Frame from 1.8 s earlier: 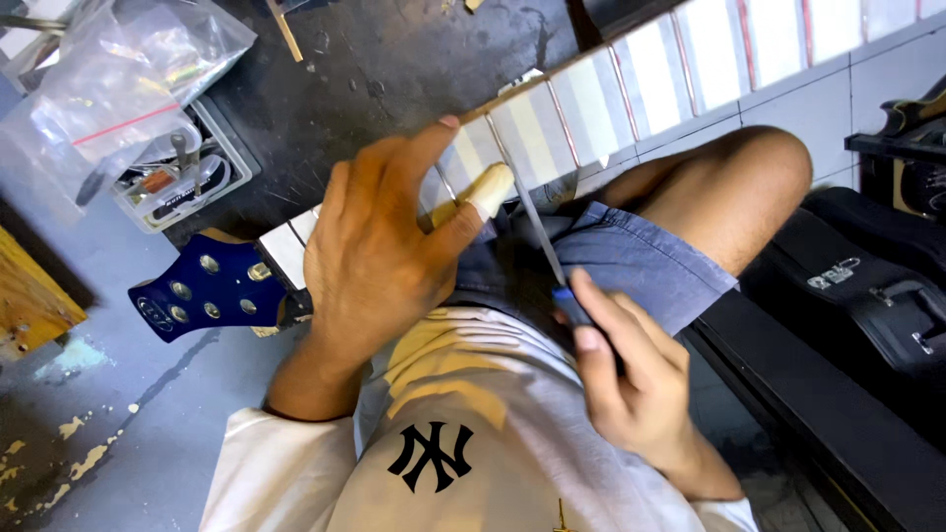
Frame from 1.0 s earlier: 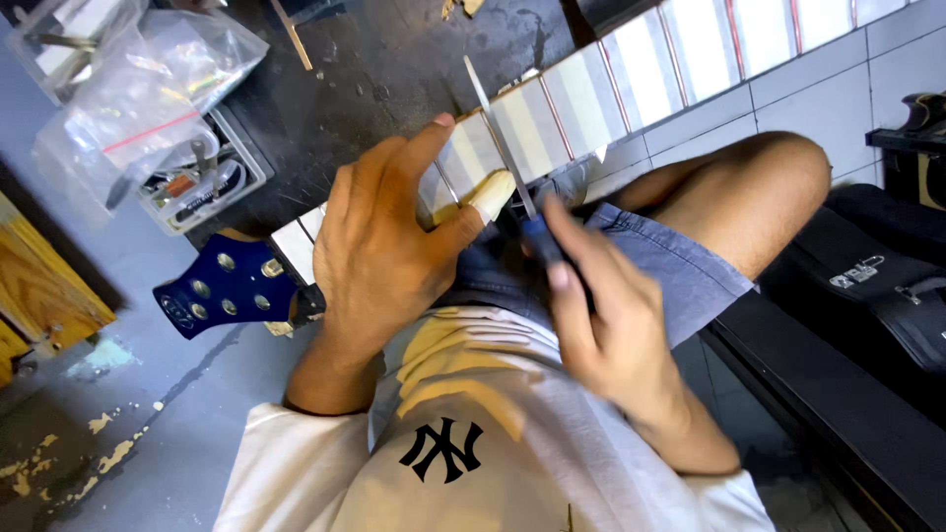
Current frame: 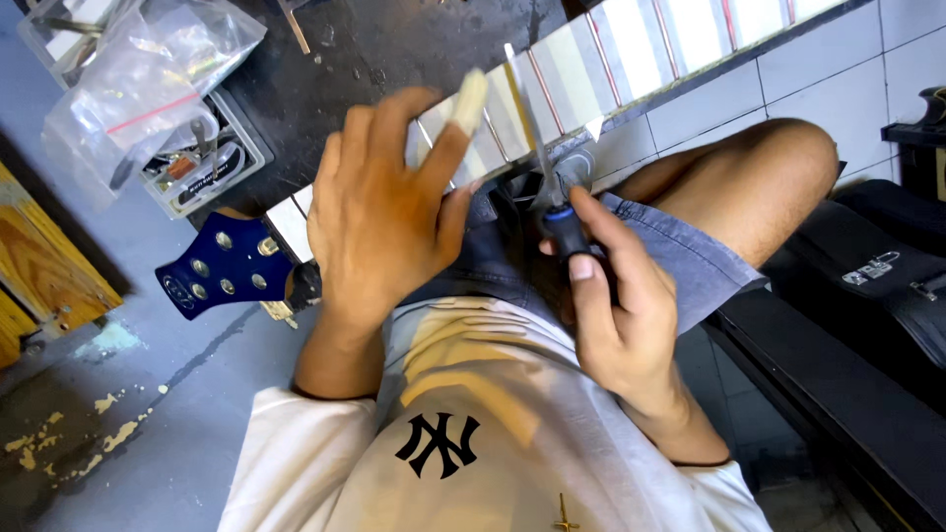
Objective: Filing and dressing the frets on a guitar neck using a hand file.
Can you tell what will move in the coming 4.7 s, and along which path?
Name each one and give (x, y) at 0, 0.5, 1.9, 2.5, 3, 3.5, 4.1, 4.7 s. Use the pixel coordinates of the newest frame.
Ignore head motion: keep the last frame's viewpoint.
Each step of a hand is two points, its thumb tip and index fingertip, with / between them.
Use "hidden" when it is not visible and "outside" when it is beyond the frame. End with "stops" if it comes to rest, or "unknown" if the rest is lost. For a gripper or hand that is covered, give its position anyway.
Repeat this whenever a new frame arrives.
hand file with blue-black handle: (551, 185) (541, 220) (516, 180) (535, 224) (535, 230) (540, 235) (530, 209) (505, 156)
left hand: (466, 185)/(462, 120) (467, 183)/(449, 201) (464, 174)/(458, 172) (448, 167)/(463, 175) (434, 164)/(476, 149) (439, 168)/(470, 160) (431, 169)/(475, 153) (476, 166)/(468, 186)
right hand: (584, 254)/(578, 195) (563, 291)/(568, 233) (539, 258)/(541, 193) (559, 291)/(558, 226) (558, 309)/(560, 241) (564, 314)/(564, 251) (550, 284)/(553, 216) (534, 237)/(532, 164)

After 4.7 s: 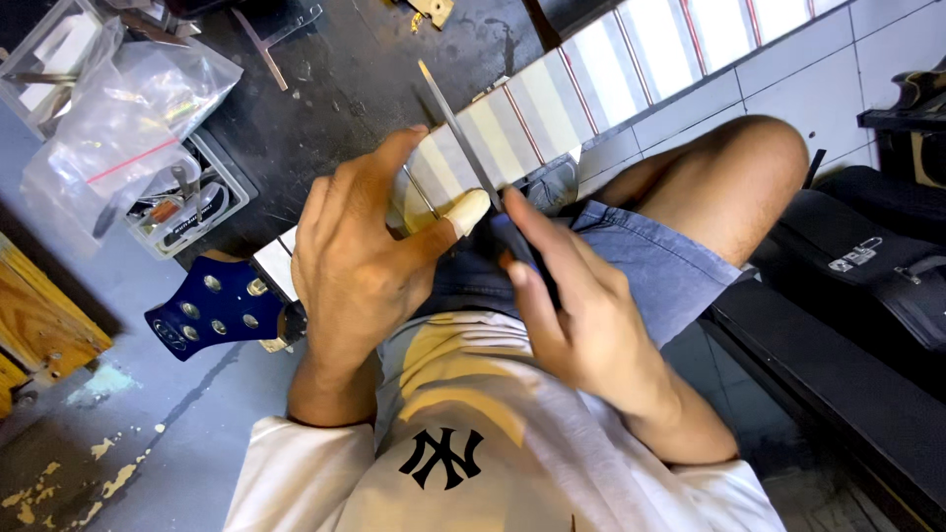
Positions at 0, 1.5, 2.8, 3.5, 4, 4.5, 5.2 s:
hand file with blue-black handle: (489, 189) (501, 211) (486, 176) (521, 242) (500, 206) (494, 190) (537, 271)
left hand: (461, 202)/(455, 222) (440, 193)/(458, 201) (424, 201)/(473, 199) (441, 193)/(455, 204) (423, 202)/(471, 191) (438, 201)/(451, 197) (465, 201)/(450, 221)
right hand: (523, 267)/(516, 195) (532, 283)/(527, 221) (520, 262)/(505, 197) (547, 317)/(534, 259) (529, 282)/(512, 219) (526, 268)/(516, 203) (564, 331)/(556, 272)

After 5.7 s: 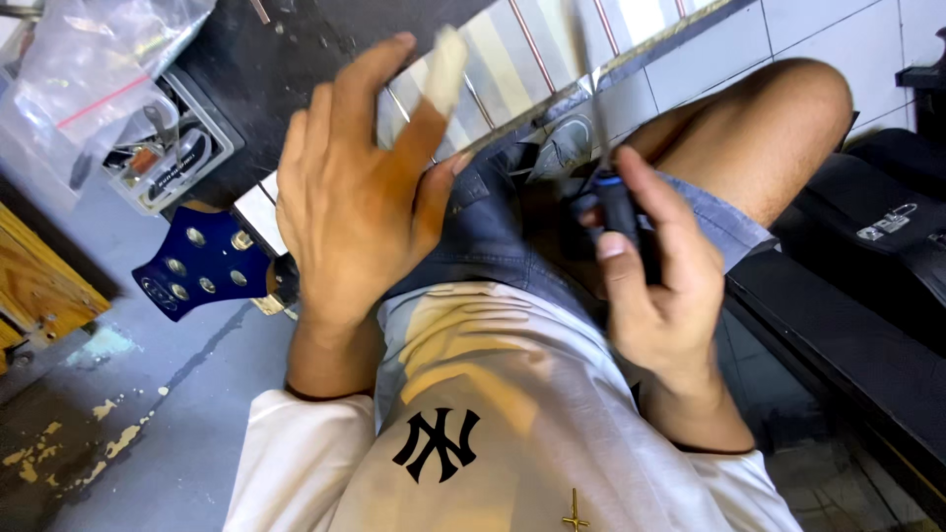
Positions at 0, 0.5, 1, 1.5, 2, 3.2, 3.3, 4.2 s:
hand file with blue-black handle: (605, 148) (612, 195) (605, 214) (530, 238) (535, 222) (507, 174) (506, 178) (478, 104)
guitar with taped neck and blue headstock: (532, 47) (541, 70) (533, 65) (537, 56) (539, 46) stops
left hand: (465, 143)/(441, 81) (481, 197)/(444, 140) (381, 107)/(368, 27) (437, 198)/(410, 162) (412, 178)/(437, 143) (444, 135)/(412, 81) (437, 141)/(411, 85) (446, 148)/(408, 88)
right hand: (613, 232)/(630, 159) (617, 275)/(633, 220) (622, 301)/(632, 240) (555, 303)/(543, 253) (560, 292)/(553, 246) (534, 259)/(531, 203) (534, 262)/(532, 213) (518, 204)/(501, 140)

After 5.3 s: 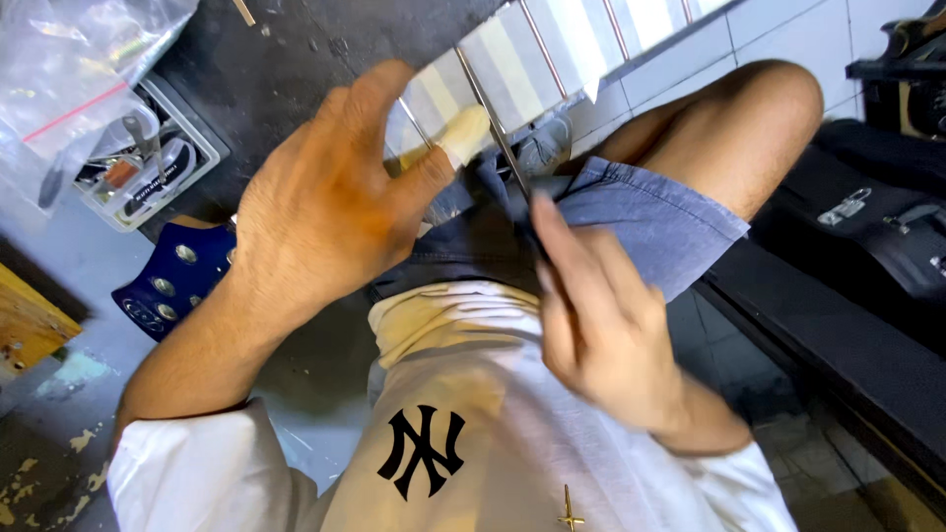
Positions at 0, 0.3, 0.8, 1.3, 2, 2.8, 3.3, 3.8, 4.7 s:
hand file with blue-black handle: (522, 185) (529, 206) (536, 226) (531, 203) (516, 172) (477, 114) (547, 221) (545, 214) (540, 201)
left hand: (446, 147)/(408, 82) (447, 150)/(405, 96) (443, 155)/(407, 94) (439, 149)/(408, 82) (441, 146)/(410, 90) (430, 154)/(412, 78) (422, 171)/(459, 120) (415, 198)/(472, 116) (430, 170)/(420, 155)
right hand: (551, 268)/(544, 208) (560, 292)/(550, 238) (581, 304)/(540, 249) (566, 297)/(556, 235) (551, 259)/(542, 194) (532, 230)/(502, 158) (582, 287)/(575, 241) (575, 281)/(573, 229) (576, 281)/(575, 223)

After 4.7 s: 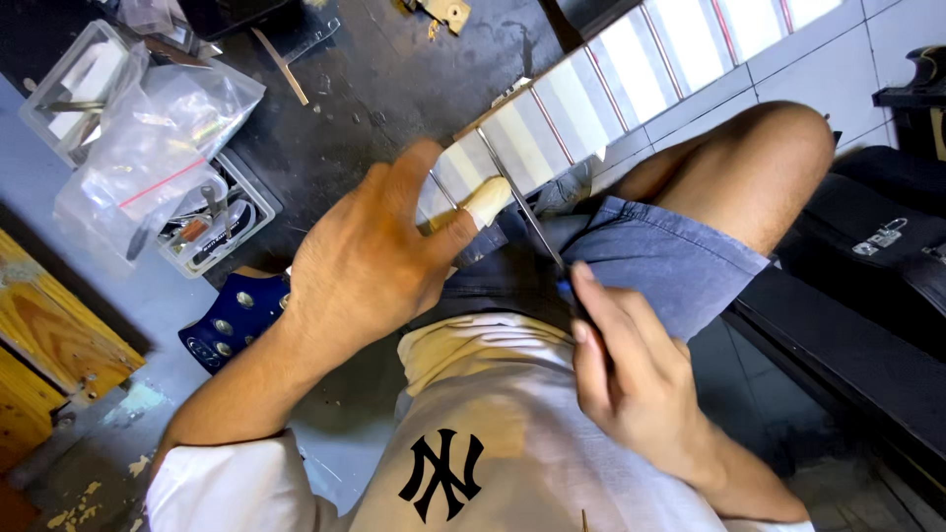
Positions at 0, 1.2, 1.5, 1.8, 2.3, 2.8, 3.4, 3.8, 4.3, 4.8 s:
hand file with blue-black handle: (551, 254) (550, 251) (564, 277) (556, 269) (515, 191) (537, 221) (565, 267) (563, 266) (550, 222) (539, 221)
left hand: (454, 226)/(444, 215) (457, 230)/(446, 168) (463, 236)/(449, 177) (446, 223)/(468, 199) (452, 228)/(468, 190) (470, 231)/(457, 180) (462, 230)/(446, 177) (462, 227)/(457, 191) (467, 222)/(461, 187) (447, 229)/(482, 189)
right hand: (586, 327)/(583, 275) (583, 313)/(575, 264) (602, 338)/(595, 293) (589, 329)/(585, 285) (553, 274)/(545, 214) (563, 282)/(561, 216) (608, 327)/(592, 284) (602, 327)/(589, 281) (589, 284)/(579, 235) (583, 285)/(561, 236)

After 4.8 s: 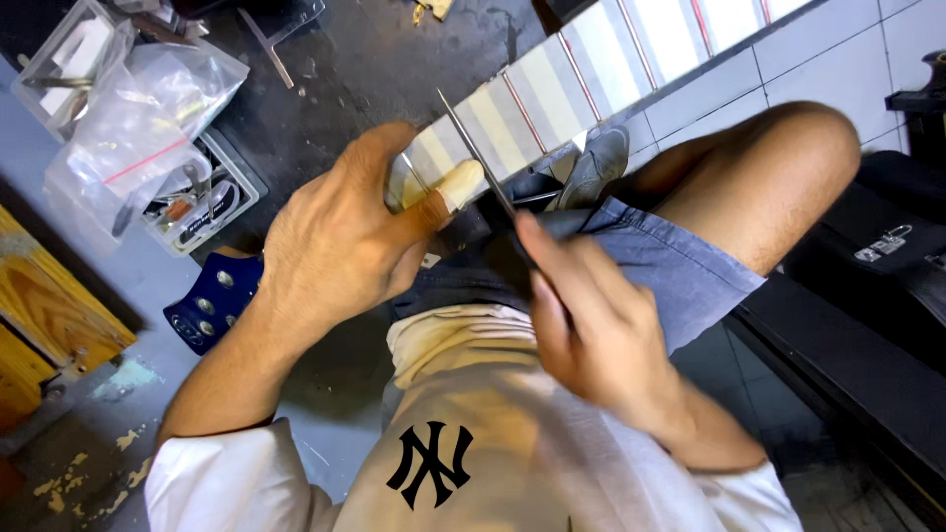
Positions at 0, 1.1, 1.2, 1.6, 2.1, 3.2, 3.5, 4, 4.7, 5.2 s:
hand file with blue-black handle: (508, 210) (522, 235) (491, 180) (525, 238) (524, 237) (540, 259) (524, 229) (538, 255) (545, 264) (548, 268)
left hand: (421, 215)/(454, 176) (423, 229)/(440, 191) (423, 221)/(444, 189) (427, 223)/(438, 189) (433, 227)/(437, 181) (447, 219)/(440, 172) (440, 208)/(429, 157) (435, 216)/(443, 175) (444, 211)/(419, 139) (444, 210)/(438, 172)
right hand: (552, 276)/(529, 225) (565, 300)/(537, 251) (532, 257)/(509, 190) (564, 299)/(545, 251) (562, 294)/(539, 250) (578, 313)/(573, 269) (563, 291)/(554, 234) (583, 320)/(575, 266) (575, 329)/(573, 275) (579, 334)/(578, 284)

